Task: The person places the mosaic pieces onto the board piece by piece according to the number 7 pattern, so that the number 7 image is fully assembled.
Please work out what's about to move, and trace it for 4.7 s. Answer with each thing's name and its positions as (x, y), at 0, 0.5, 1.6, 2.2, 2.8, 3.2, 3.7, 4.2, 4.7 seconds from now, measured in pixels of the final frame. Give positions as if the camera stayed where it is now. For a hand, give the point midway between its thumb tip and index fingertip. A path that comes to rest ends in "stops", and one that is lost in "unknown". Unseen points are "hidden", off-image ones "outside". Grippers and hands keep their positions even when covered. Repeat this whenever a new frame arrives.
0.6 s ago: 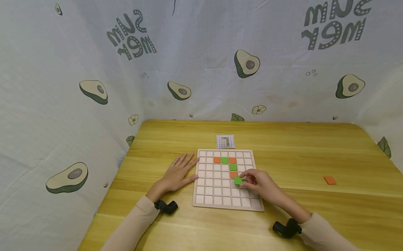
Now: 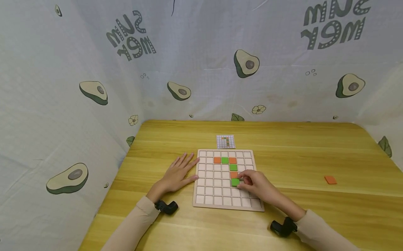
right hand: (244, 184) (244, 185) (254, 180) (287, 176) (317, 179) (340, 179) (345, 181) (341, 181) (339, 183)

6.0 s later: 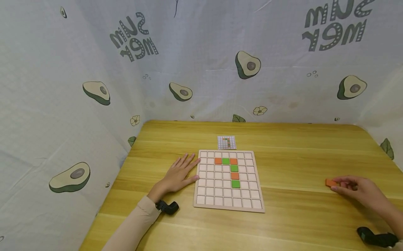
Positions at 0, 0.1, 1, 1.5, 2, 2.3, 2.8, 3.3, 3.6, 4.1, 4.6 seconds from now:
orange square mosaic tile: (331, 183) (330, 182) (314, 176) (297, 175) (280, 177) (268, 180) (253, 185) (243, 190) (239, 191) (238, 193) hidden
right hand: (343, 184) (343, 183) (327, 180) (309, 178) (291, 181) (278, 183) (261, 187) (251, 192) (248, 194) (246, 195) unknown

